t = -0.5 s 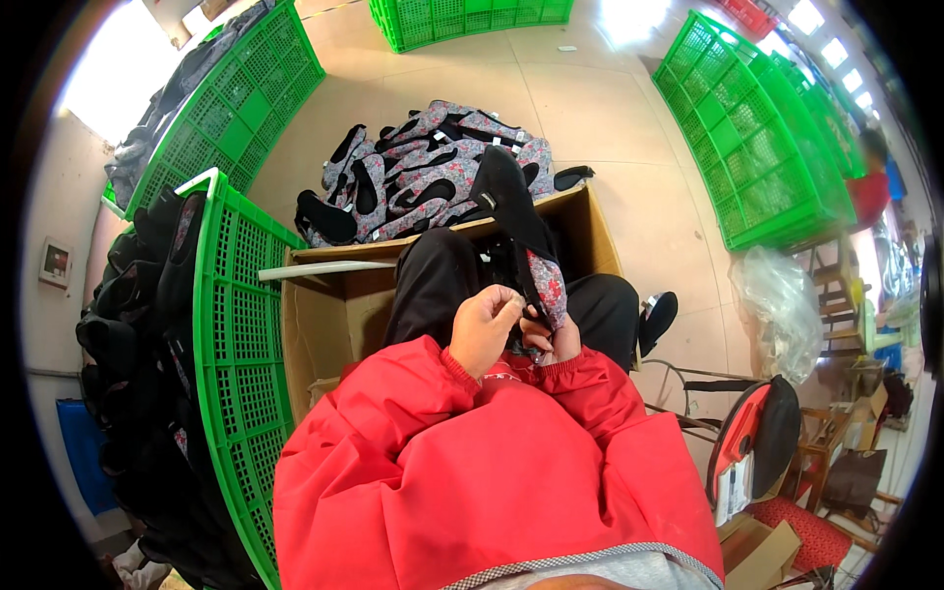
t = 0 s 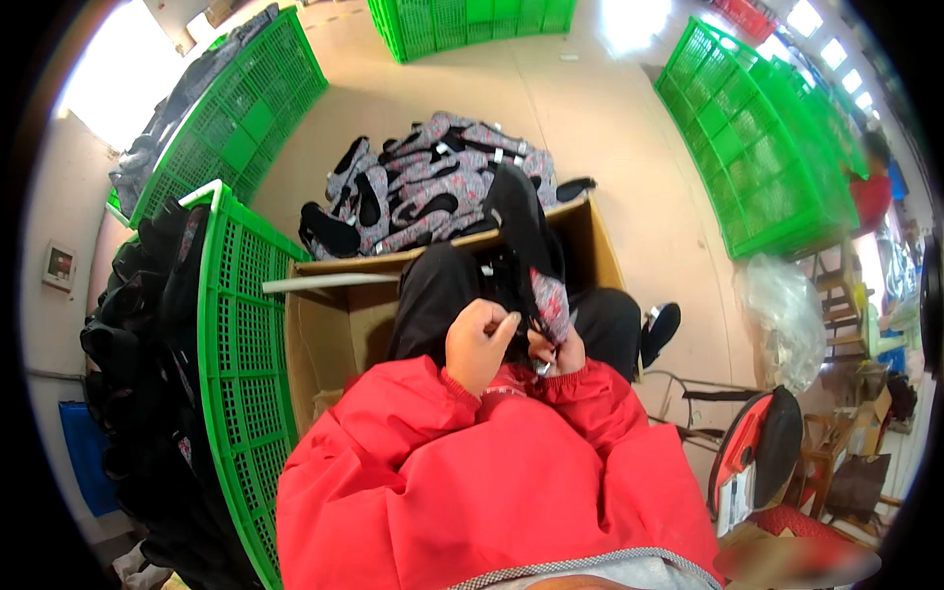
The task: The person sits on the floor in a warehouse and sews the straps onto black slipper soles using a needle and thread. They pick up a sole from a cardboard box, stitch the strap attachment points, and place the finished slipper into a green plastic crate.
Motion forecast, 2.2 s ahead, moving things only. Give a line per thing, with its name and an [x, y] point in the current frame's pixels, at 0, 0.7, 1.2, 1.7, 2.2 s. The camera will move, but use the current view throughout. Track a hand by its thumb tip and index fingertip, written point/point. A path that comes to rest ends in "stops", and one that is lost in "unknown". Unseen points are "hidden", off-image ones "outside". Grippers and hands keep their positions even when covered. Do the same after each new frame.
floral slipper with black sole: [531, 254] [576, 306] [494, 359] [454, 374] [460, 346]
left hand: [509, 324]/[507, 321] [551, 288]/[562, 290] [475, 325]/[493, 333] [434, 350]/[428, 354] [438, 333]/[430, 325]
right hand: [559, 315]/[545, 323] [593, 310]/[600, 293] [489, 377]/[506, 350] [450, 377]/[453, 362] [447, 327]/[455, 319]

